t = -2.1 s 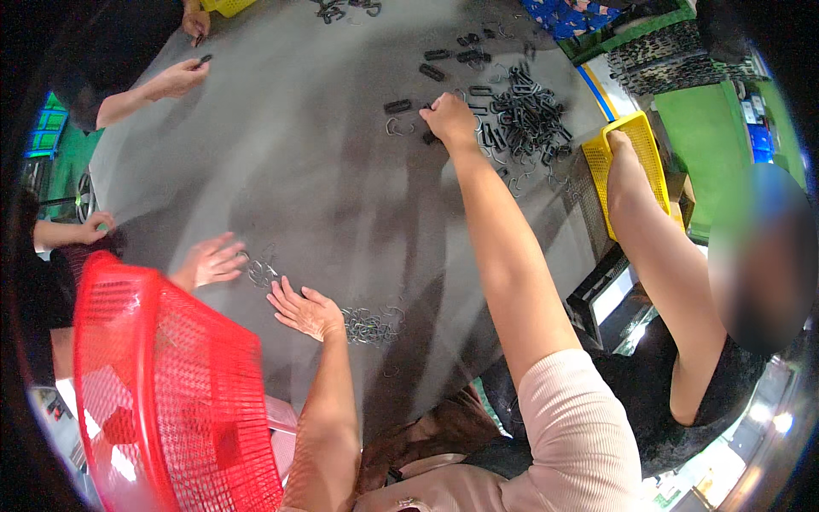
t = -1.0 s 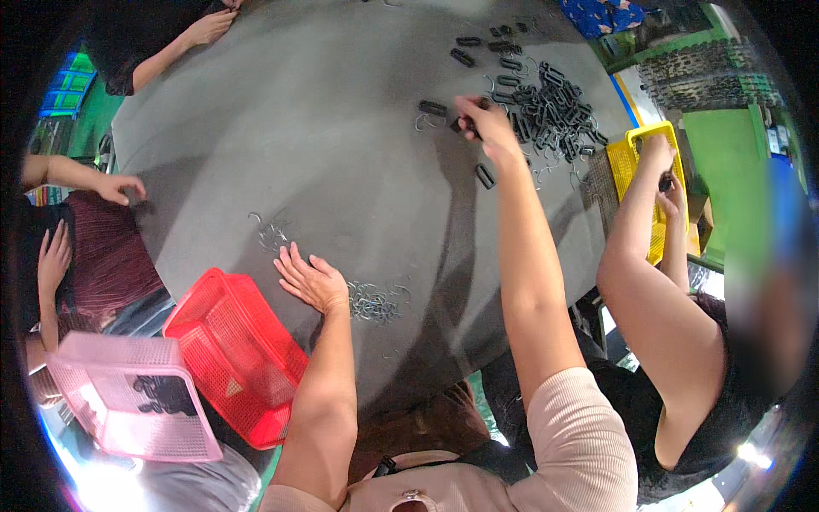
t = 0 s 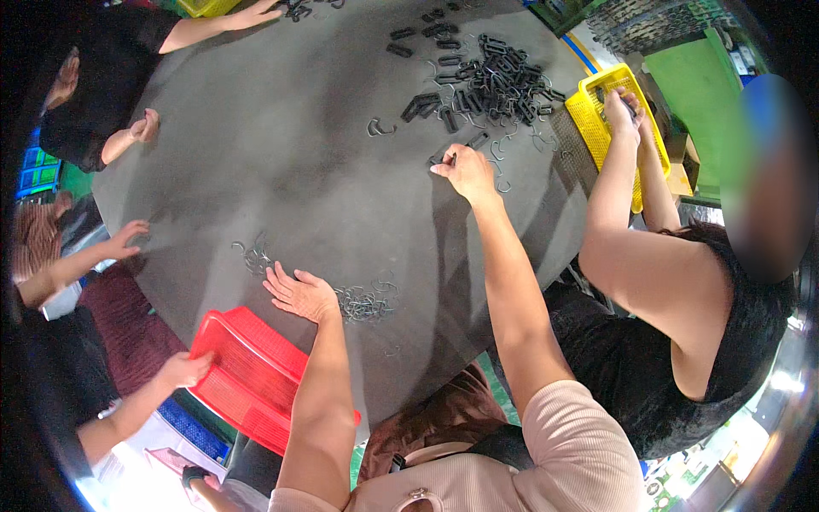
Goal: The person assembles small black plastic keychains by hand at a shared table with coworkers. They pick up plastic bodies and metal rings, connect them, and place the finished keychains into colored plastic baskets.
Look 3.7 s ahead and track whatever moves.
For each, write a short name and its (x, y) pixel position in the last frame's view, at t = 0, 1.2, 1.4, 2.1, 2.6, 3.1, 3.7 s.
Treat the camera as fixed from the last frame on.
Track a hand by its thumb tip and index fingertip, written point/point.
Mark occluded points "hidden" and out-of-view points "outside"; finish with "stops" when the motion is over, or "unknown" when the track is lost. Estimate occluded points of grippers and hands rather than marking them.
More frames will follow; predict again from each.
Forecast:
handful of long black plastic loops: (447, 160) (489, 133) (484, 125) (473, 231) (461, 232) (454, 256) (455, 277)
left hand: (296, 272)/(274, 264) (286, 271)/(267, 267) (287, 272)/(267, 267) (347, 308)/(346, 303) (427, 274)/(427, 253) (441, 248)/(442, 238) (586, 123)/(594, 100)
right hand: (434, 169)/(447, 162) (496, 108)/(486, 110) (495, 102)/(485, 91) (465, 215)/(458, 216) (458, 209)/(451, 212) (462, 227)/(445, 230) (454, 250)/(446, 264)

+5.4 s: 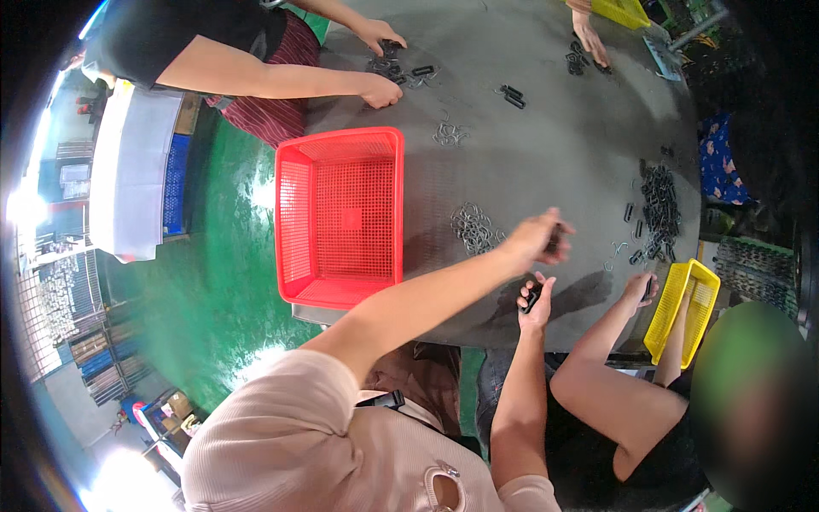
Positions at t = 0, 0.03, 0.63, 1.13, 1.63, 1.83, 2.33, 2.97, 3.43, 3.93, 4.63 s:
handful of long black plastic loops: (531, 296) (533, 296) (601, 236) (697, 287) (686, 296) (697, 287) (683, 297) hidden hidden hidden hidden
black plastic oblong loop: (554, 238) (533, 239) (367, 242) (412, 218) (440, 215) (451, 219) (465, 210) (466, 249) (327, 350) (234, 421) (206, 430)
left hand: (554, 208)/(568, 232) (532, 206)/(550, 230) (364, 220)/(378, 224) (412, 198)/(422, 206) (442, 196)/(449, 206) (455, 200)/(457, 211) (468, 190)/(471, 203) (471, 251)/(475, 240) (326, 350)/(340, 343) (235, 424)/(237, 419) (208, 434)/(210, 433)
right hand: (553, 280)/(536, 274) (556, 281)/(537, 274) (620, 238)/(616, 219) (711, 283)/(704, 279) (693, 288)/(691, 287) (707, 282)/(706, 280) (691, 289)/(688, 289) (687, 237)/(698, 247) (533, 236)/(552, 226) (370, 212)/(374, 187) (195, 410)/(192, 407)

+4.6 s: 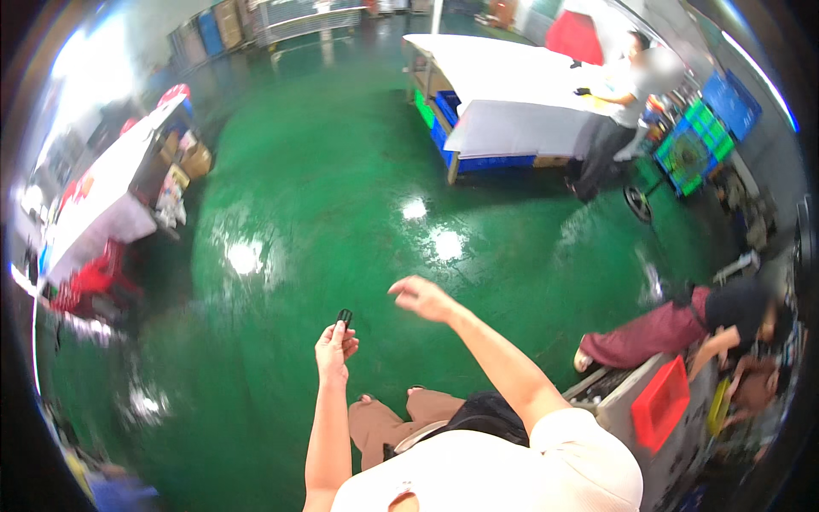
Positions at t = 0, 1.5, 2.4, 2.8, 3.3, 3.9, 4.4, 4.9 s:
red plastic basket: (660, 403) (660, 403) (660, 403) (660, 403) (660, 403) (660, 403) (660, 403) (660, 386)
black plastic oblong loop: (344, 320) (563, 87) hidden hidden hidden hidden hidden hidden
left hand: (338, 327)/(343, 330) (561, 88)/(560, 91) (572, 94)/(573, 96) (574, 161)/(575, 168) (571, 220)/(571, 230) (593, 384)/(590, 396) (647, 385)/(658, 377) (642, 364)/(652, 349)
right hand: (400, 303)/(394, 292) (556, 287)/(552, 293) (560, 209)/(561, 213) (545, 208)/(543, 213) (540, 259)/(539, 267) (412, 303)/(408, 300) outside (654, 428)/(650, 430)

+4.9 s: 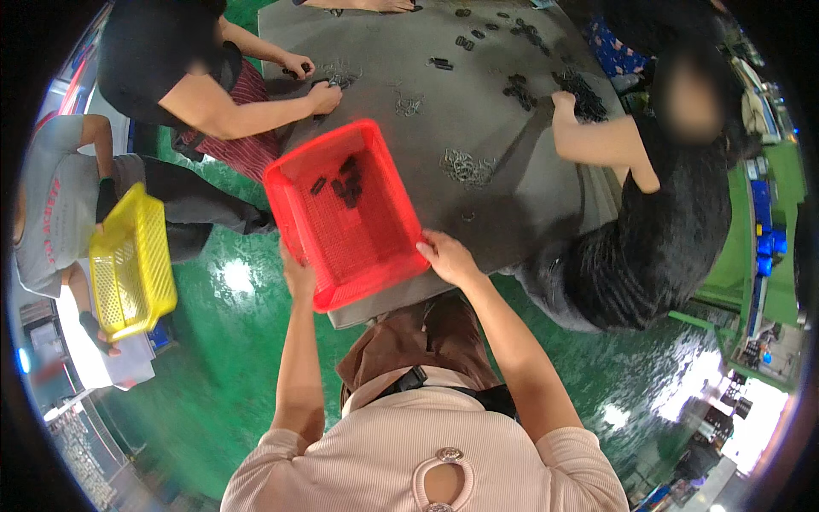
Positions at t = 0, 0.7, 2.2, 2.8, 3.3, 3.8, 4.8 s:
small bunch of black plastic loops: (442, 63) (438, 62) (349, 214) stops
pile of silver metal hooks: (468, 168) (468, 168) (468, 168) (468, 168) (474, 211) (475, 202) (475, 202)
pile of small black buckles: (520, 91) (520, 91) (520, 91) (520, 107) (520, 105) (512, 124) (512, 124)
left hand: (303, 257)/(280, 237) (440, 128)/(442, 114) (337, 209)/(337, 208) (468, 157)/(471, 145) (487, 226)/(497, 218) (458, 138)/(458, 123) (443, 126)/(445, 113)
right hand: (421, 245)/(427, 232) (442, 66)/(443, 61) (513, 119)/(519, 113) (528, 114)/(532, 109) (508, 102)/(513, 93) (538, 102)/(541, 100) (530, 145)/(540, 137)

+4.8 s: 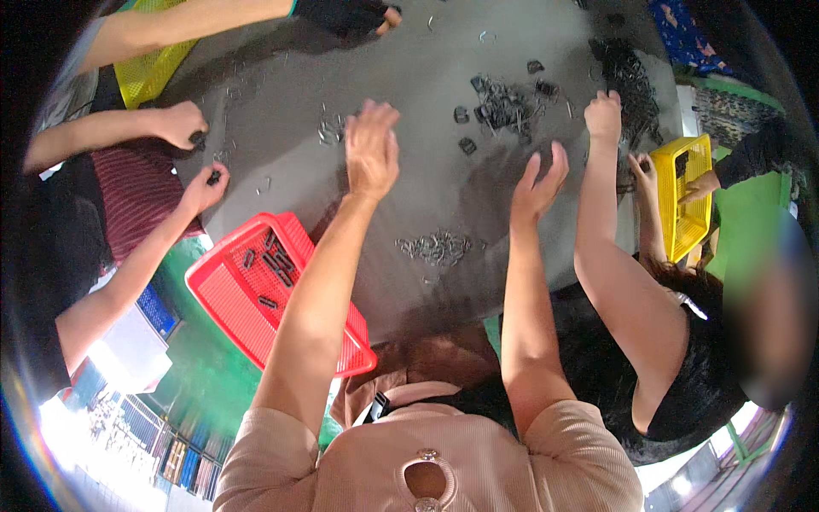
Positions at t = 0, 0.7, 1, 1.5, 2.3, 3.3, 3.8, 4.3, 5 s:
pile of silver metal hooks: (435, 248) (382, 204) (330, 129) stops
pile of small black buckles: (505, 106) (505, 106) (505, 106) (505, 106) (500, 116) (489, 112) stops
handful of small black buckles: hidden hidden hidden hidden hidden (452, 84) (424, 94) (442, 103) (422, 121)
left hand: (389, 133)/(391, 110) (338, 185)/(325, 165) (319, 208)/(310, 182) (391, 175)/(377, 148) (395, 176)/(381, 146) (460, 83)/(454, 68) (440, 79)/(443, 81) (466, 105)/(459, 108) (436, 110)/(439, 107)
right hand: (532, 159)/(552, 146) (363, 211)/(381, 179) (320, 134)/(342, 98) (452, 40)/(483, 23) (477, 104)/(498, 84) (519, 78)/(517, 78) (501, 93)/(501, 95) (502, 106)/(516, 107) (494, 99)/(497, 99)

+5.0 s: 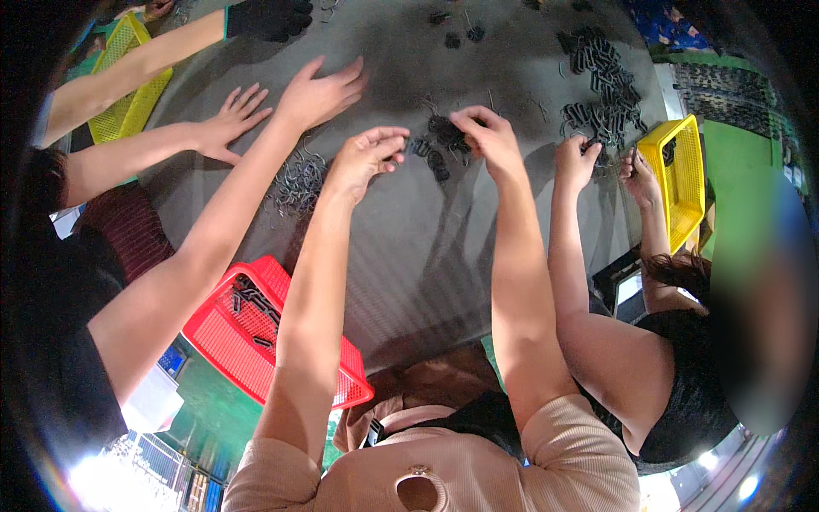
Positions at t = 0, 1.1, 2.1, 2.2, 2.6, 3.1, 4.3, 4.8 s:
handful of small black buckles: (384, 152) (380, 161) (378, 185) (377, 185) (375, 208) hidden hidden (353, 238)
left hand: (396, 140)/(400, 134) (368, 144)/(384, 143) (360, 164)/(370, 168) (357, 167)/(368, 169) (347, 175)/(363, 166) (522, 156)/(540, 147) (343, 206)/(356, 191) (332, 219)/(345, 215)
right hand: (456, 117)/(459, 115) (435, 142)/(448, 135) (453, 161)/(455, 150) (458, 162)/(458, 153) (426, 135)/(436, 120) (397, 136)/(402, 118) (443, 175)/(459, 149) (461, 171)/(460, 174)

